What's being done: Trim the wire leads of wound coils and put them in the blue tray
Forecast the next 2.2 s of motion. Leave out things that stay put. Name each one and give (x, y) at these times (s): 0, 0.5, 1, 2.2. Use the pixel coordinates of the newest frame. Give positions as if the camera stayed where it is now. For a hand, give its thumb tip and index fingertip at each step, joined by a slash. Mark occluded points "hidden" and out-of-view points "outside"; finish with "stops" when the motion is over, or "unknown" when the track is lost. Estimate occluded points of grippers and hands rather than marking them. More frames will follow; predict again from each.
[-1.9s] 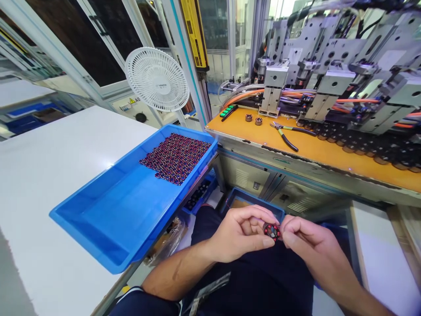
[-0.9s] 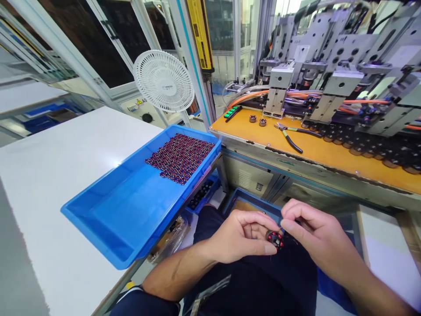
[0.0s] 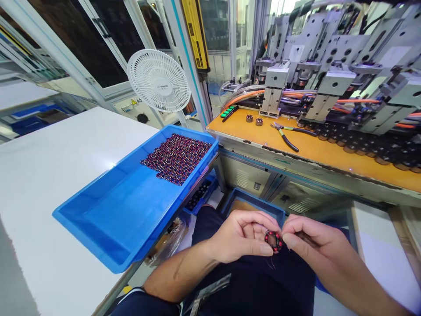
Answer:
left hand: (275, 260)/(278, 233) (274, 267)/(278, 234) (274, 272)/(278, 237) (273, 273)/(279, 240)
right hand: (281, 233)/(285, 249) (280, 238)/(284, 256) (281, 242)/(283, 261) (286, 249)/(280, 253)

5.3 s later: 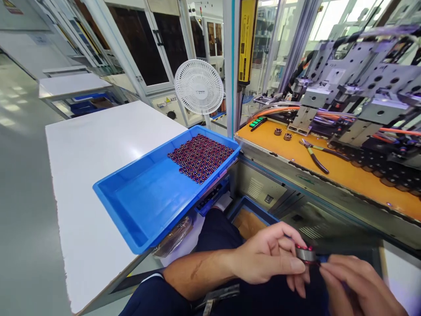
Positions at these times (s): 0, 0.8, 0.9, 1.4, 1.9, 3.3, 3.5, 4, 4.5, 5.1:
red-wound coil: (305, 255) (312, 245) (309, 246) (311, 253) (309, 247) (316, 246) (313, 247) (312, 246) (307, 239) (302, 240)
left hand: (300, 271)/(302, 252) (311, 265)/(301, 248) (312, 270)/(294, 251) (297, 259)/(307, 240) (307, 254)/(302, 242) (319, 272)/(314, 231) (329, 270)/(324, 240) (319, 264)/(315, 242) (309, 250)/(317, 242) (303, 252)/(316, 242)
right hand: (324, 267)/(320, 264) (333, 254)/(330, 264) (333, 254)/(330, 262) (330, 257)/(326, 263) (330, 255)/(329, 263) (318, 252)/(323, 244) (320, 257)/(327, 248) (323, 256)/(325, 263) (334, 274)/(345, 271) (313, 254)/(306, 256)

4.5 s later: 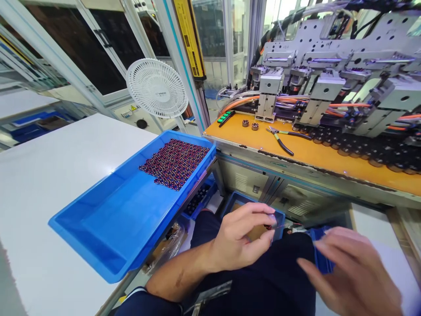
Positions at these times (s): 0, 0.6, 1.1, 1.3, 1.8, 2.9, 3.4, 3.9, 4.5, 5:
red-wound coil: (270, 225) (267, 226) (261, 222) (254, 214) (242, 211) (259, 222) stops
green and black wire cutters: (283, 139) (283, 139) (283, 139) (283, 139) (285, 146) (286, 253) (286, 252) (293, 251) (288, 254) (288, 252)
left hand: (273, 234)/(277, 225) (269, 237)/(276, 225) (263, 233)/(267, 226) (256, 223)/(259, 217) (244, 216)/(246, 212) (262, 230)/(265, 223) (264, 229)/(265, 222) (266, 237)/(259, 227) (262, 235)/(260, 224) (263, 236)/(259, 222)
right hand: (298, 249)/(305, 245) (277, 237)/(270, 241) (300, 187)/(301, 192) (285, 141)/(289, 131) (285, 157)/(290, 149) (290, 278)/(282, 241) (290, 271)/(282, 243) (296, 270)/(281, 242) (296, 285)/(284, 244) (294, 281)/(285, 245)

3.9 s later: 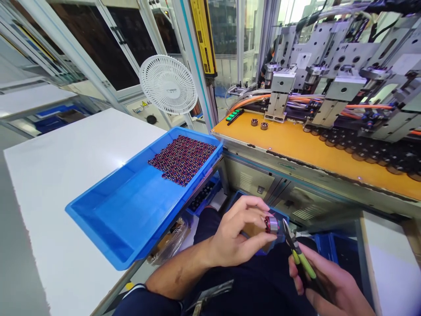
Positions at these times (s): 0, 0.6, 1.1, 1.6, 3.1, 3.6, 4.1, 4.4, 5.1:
red-wound coil: (271, 225) (270, 226) (269, 226) (268, 226) (154, 177) (158, 172) hidden hidden hidden
green and black wire cutters: (300, 256) (296, 259) (295, 257) (296, 254) hidden hidden (291, 137) stops
copper-wound coil: (255, 122) (255, 122) (255, 122) (255, 122) (255, 122) (255, 122) (255, 122) (255, 122) (233, 129)
left hand: (274, 240)/(267, 228) (269, 237)/(269, 226) (270, 238)/(268, 224) (271, 236)/(269, 223) (158, 170)/(158, 170) (163, 168)/(161, 168) (165, 165)/(163, 162) (221, 139)/(218, 126) (241, 130)/(232, 117)
right hand: (303, 275)/(288, 246) (302, 291)/(292, 248) (301, 287)/(293, 249) (297, 276)/(287, 244) unknown

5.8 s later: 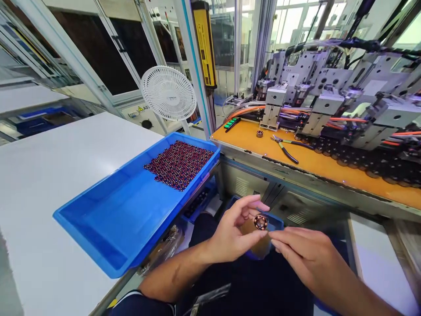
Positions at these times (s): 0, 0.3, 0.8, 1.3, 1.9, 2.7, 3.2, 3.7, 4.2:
copper-wound coil: (261, 222) (259, 220) (264, 228) (268, 231) (269, 234) (274, 244) (273, 240) (272, 243) (267, 240)
left hand: (265, 235)/(260, 199) (266, 235)/(257, 198) (268, 241)/(261, 203) (268, 245)/(264, 205) (272, 250)/(274, 228) (275, 255)/(282, 236) (274, 251)/(278, 231) (274, 256)/(279, 234) (267, 256)/(272, 231)
right hand: (278, 238)/(270, 247) (278, 264)/(270, 268) (273, 227)/(277, 240) (278, 229)/(279, 240) (278, 225)/(281, 242) (277, 231)/(279, 230) (283, 219)/(290, 233) (279, 231)/(283, 247) (277, 238)/(280, 252)

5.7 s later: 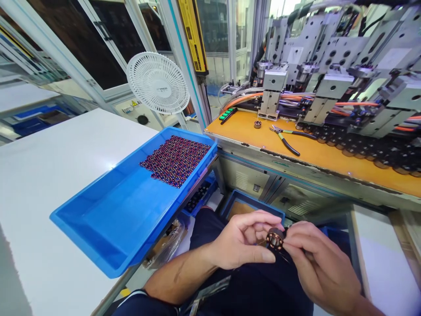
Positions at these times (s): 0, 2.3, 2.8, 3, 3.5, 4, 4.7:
copper-wound coil: (275, 240) (274, 261) (265, 246) (276, 254) (267, 230) (269, 228) (279, 223)
left hand: (275, 268)/(280, 226) (258, 248)/(278, 250) (255, 255)/(253, 231) (265, 245)/(279, 249) (271, 251)/(253, 233) (271, 243)/(266, 226) (260, 223)/(257, 206)

